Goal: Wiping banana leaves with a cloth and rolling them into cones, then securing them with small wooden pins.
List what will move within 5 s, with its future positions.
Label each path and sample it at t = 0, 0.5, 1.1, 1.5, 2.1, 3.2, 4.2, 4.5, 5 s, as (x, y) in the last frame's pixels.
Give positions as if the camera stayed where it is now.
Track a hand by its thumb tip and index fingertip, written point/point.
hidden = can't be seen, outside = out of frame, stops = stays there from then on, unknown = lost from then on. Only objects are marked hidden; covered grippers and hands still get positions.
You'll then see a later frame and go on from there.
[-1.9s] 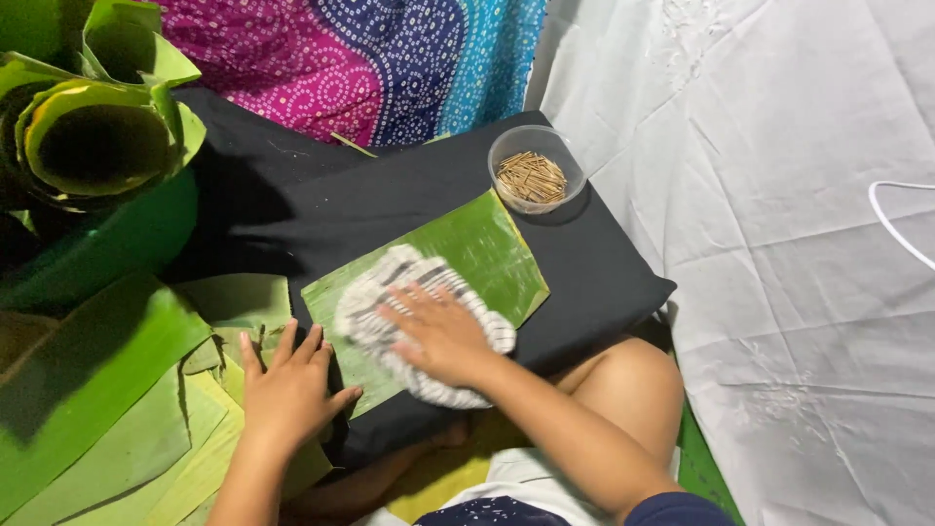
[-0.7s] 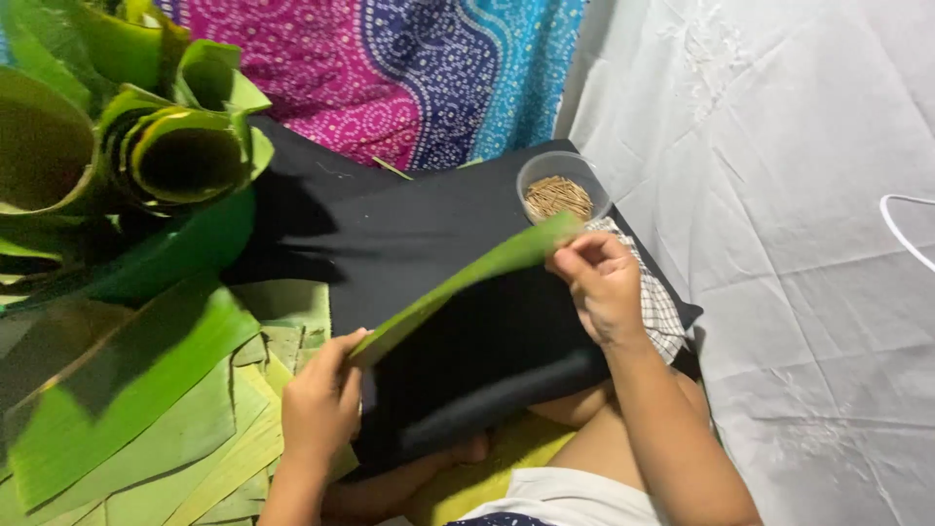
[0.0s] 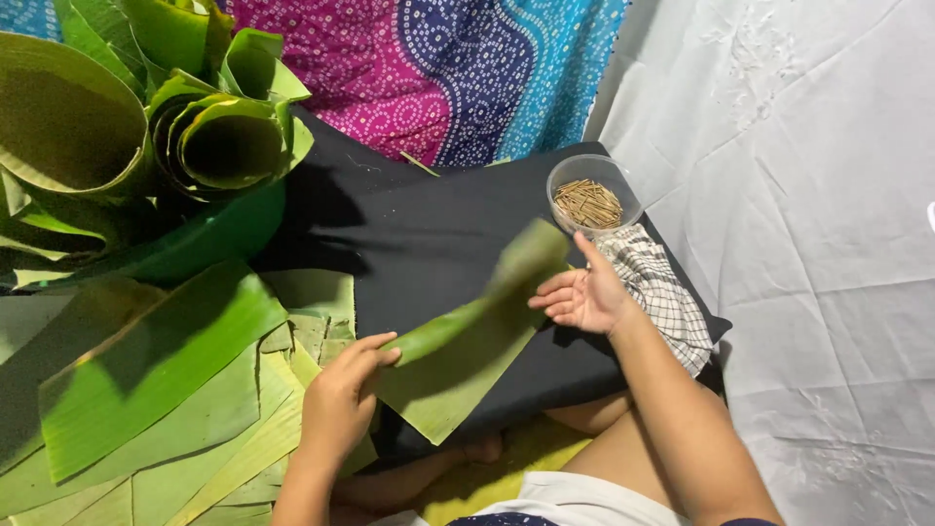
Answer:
glossy green banana leaf: (465, 336) (463, 339) (463, 334) (496, 356) (485, 351) (511, 312) (507, 191) (496, 176) (480, 158)
small wooden pin: hidden hidden hidden hidden hidden hidden hidden (539, 187) (512, 212)
left hand: (378, 374)/(396, 354) (387, 364)/(382, 335) (369, 334)/(369, 289) (448, 414)/(457, 321) (451, 345)/(477, 409) (477, 388)/(494, 375) (505, 227)/(509, 220) (494, 226)/(499, 209) (487, 214)/(485, 206)
right hand: (585, 235)/(544, 292) (555, 286)/(532, 267) (499, 376)/(488, 361) (507, 384)/(485, 393) (504, 395)/(496, 353) (527, 357)/(521, 315) (573, 225)/(572, 224) (543, 200)/(542, 176) (520, 211)/(522, 207)

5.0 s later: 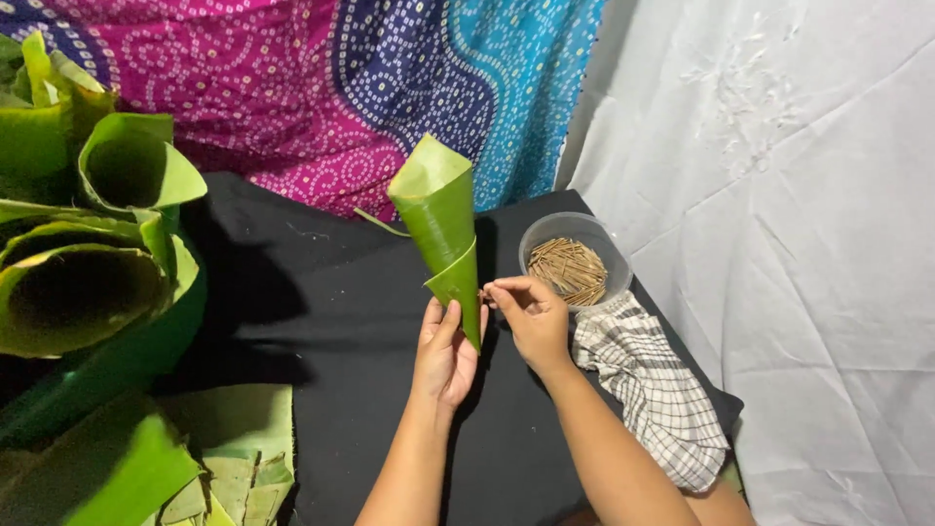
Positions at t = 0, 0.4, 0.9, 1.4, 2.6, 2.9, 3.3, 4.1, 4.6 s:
glossy green banana leaf: (443, 231) (444, 233) (453, 234) (467, 239) (487, 233) (493, 229) (375, 285) (387, 275) (384, 282)
left hand: (455, 299)/(453, 285) (457, 299)/(455, 288) (462, 302)/(460, 288) (467, 307)/(462, 281) (450, 297)/(482, 323) (466, 306)/(455, 303) (455, 284)/(449, 287) (421, 292)/(422, 281) (405, 299)/(403, 278)
right hand: (494, 290)/(496, 285) (495, 288)/(496, 282) (484, 298)/(486, 293) (486, 296)/(487, 294) (489, 292)/(484, 266) (480, 298)/(495, 261) (466, 313)/(472, 279) (452, 338)/(468, 297) (472, 332)/(464, 325)

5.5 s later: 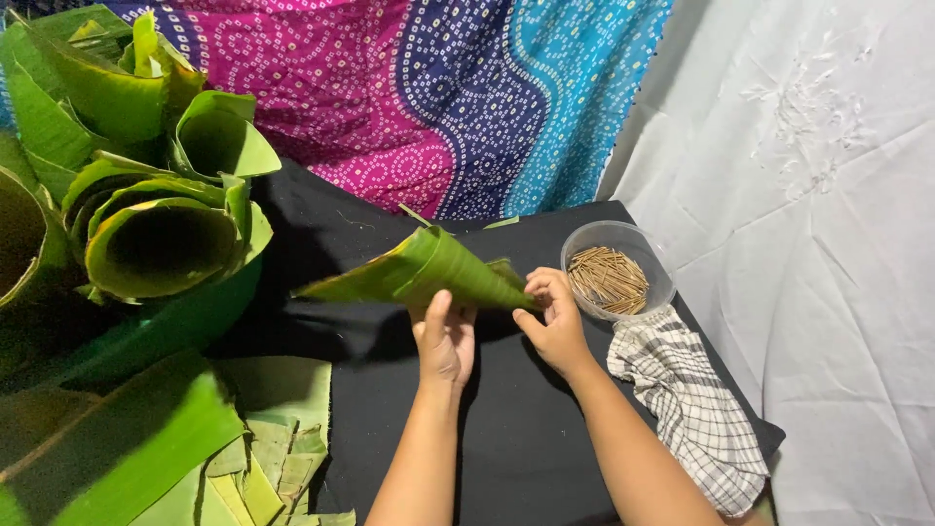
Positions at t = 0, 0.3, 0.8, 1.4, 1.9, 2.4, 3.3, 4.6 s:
glossy green banana leaf: (435, 273) (423, 284) (429, 265) (467, 254) (542, 296) (346, 235) outside (19, 283)
banana leaf with yellow edge: hidden hidden hidden hidden outside outside outside (226, 496)
left hand: (445, 291)/(433, 270) (427, 293)/(432, 266) (426, 281)/(440, 270) (515, 304)/(462, 269) (536, 363)/(479, 273) (90, 339)/(2, 317) (60, 254)/outside (146, 516)/(157, 487)
right hand: (515, 311)/(532, 292) (504, 317)/(513, 306) (501, 312)/(519, 291) (548, 313)/(530, 269) (578, 281)/(537, 268) (432, 190)/(373, 198) outside (281, 464)/(277, 442)

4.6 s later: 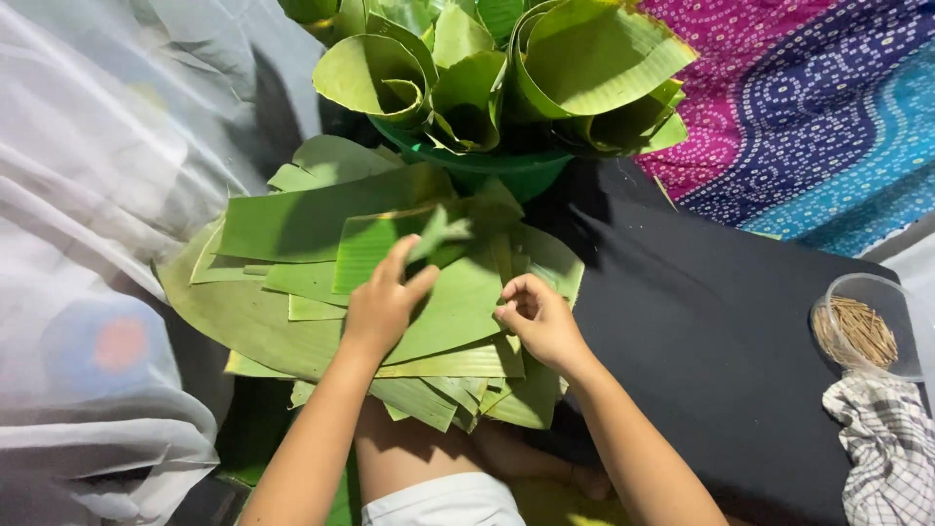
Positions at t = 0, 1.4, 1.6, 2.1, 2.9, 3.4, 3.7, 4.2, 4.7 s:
checkered white cloth: (885, 450) (885, 450) (885, 450) outside (746, 379) (637, 401) (795, 455) (826, 484) outside
banana leaf with yellow edge: (456, 310) (680, 404) (678, 391) (655, 396) (610, 383) (689, 394) (621, 388) (630, 396) (680, 408)
left hand: (414, 288)/(433, 274) (553, 370)/(553, 345) (559, 377)/(555, 354) (558, 401)/(548, 333) (552, 406)/(547, 335) (547, 405)/(526, 358) (549, 409)/(548, 338) (556, 429)/(555, 341) (554, 453)/(590, 414)
right hand: (499, 313)/(503, 298) (860, 474)/(856, 457) (846, 469)/(846, 452) outside (665, 374)/(695, 335) (571, 407)/(576, 355) (717, 433)/(735, 388) (761, 444)/(789, 408) outside/(919, 450)

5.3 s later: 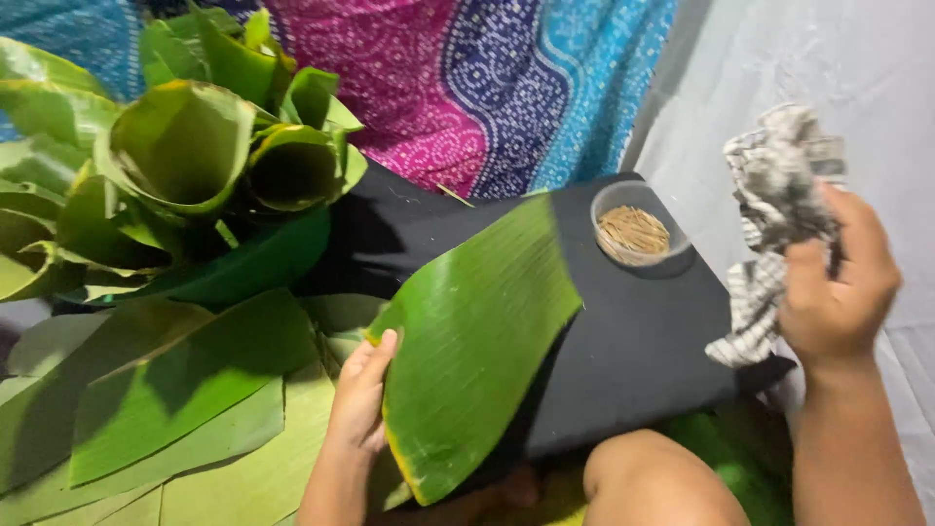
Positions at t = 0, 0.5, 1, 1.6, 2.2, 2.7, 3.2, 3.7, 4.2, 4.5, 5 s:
checkered white cloth: (774, 219) (457, 335) (443, 322) (421, 348) (425, 356) (599, 306) (691, 314) (683, 315) stops
banana leaf with yellow edge: (475, 336) (478, 322) (485, 315) (487, 312) (476, 309) (454, 344) (471, 329) (485, 319) (460, 271) (469, 237) (482, 352)
left hand: (387, 339)/(404, 341) (366, 374)/(369, 350) (395, 418)/(363, 380) (397, 418)/(357, 372) (396, 409)/(350, 368) (400, 415)/(359, 368) (481, 428)/(462, 381) (462, 431)/(468, 370) (416, 358)/(422, 337) (394, 367)/(404, 326) (433, 394)/(428, 357)
right hand: (808, 246)/(822, 194) (462, 339)/(441, 307) (430, 369)/(408, 323) (404, 393)/(383, 354) (405, 404)/(386, 358) (609, 319)/(583, 297) (606, 290)/(617, 279) (593, 261)/(591, 263) (538, 209)/(516, 188) (705, 72)/(603, 119) (520, 319)/(516, 318)

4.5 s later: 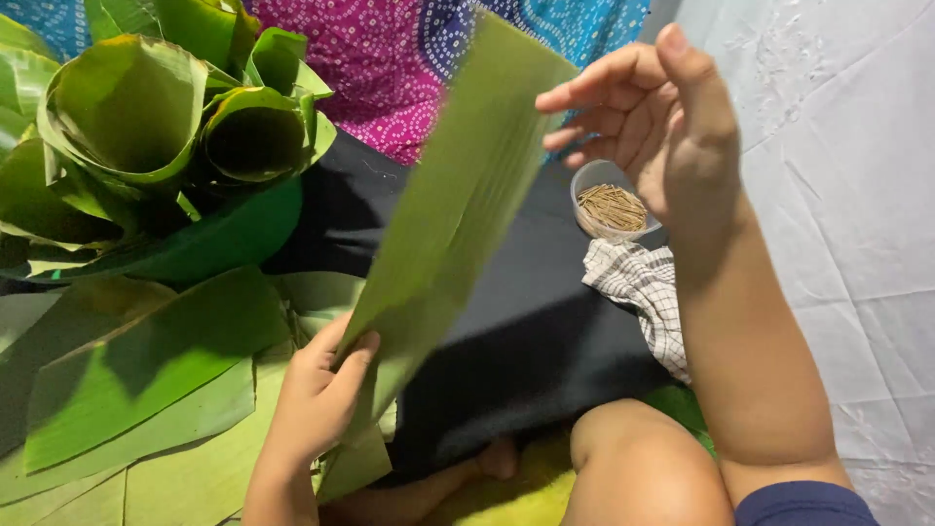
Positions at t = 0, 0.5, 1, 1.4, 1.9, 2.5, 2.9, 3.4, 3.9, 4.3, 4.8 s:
banana leaf with yellow edge: (446, 219) (459, 336) (483, 342) (479, 346) (463, 365) (429, 313) (475, 348) (463, 349) (486, 305) (516, 291) (592, 251)
left hand: (368, 352)/(379, 311) (410, 379)/(405, 342) (408, 412)/(447, 359) (409, 398)/(414, 357) (410, 399)/(379, 349) (468, 394)/(446, 309) (473, 404)/(472, 348) (422, 331)/(487, 355) (476, 373)/(444, 312) (481, 323)/(505, 348) (559, 244)/(593, 282)
right hand: (686, 43)/(582, 93) (498, 303)/(494, 302) (542, 204)/(495, 261) (566, 233)/(566, 238) (500, 313)/(496, 308) (482, 320)/(457, 305) (498, 320)/(467, 322) (489, 362)/(458, 308) (498, 329)/(471, 269) (536, 299)/(505, 264) (630, 192)/(601, 190)

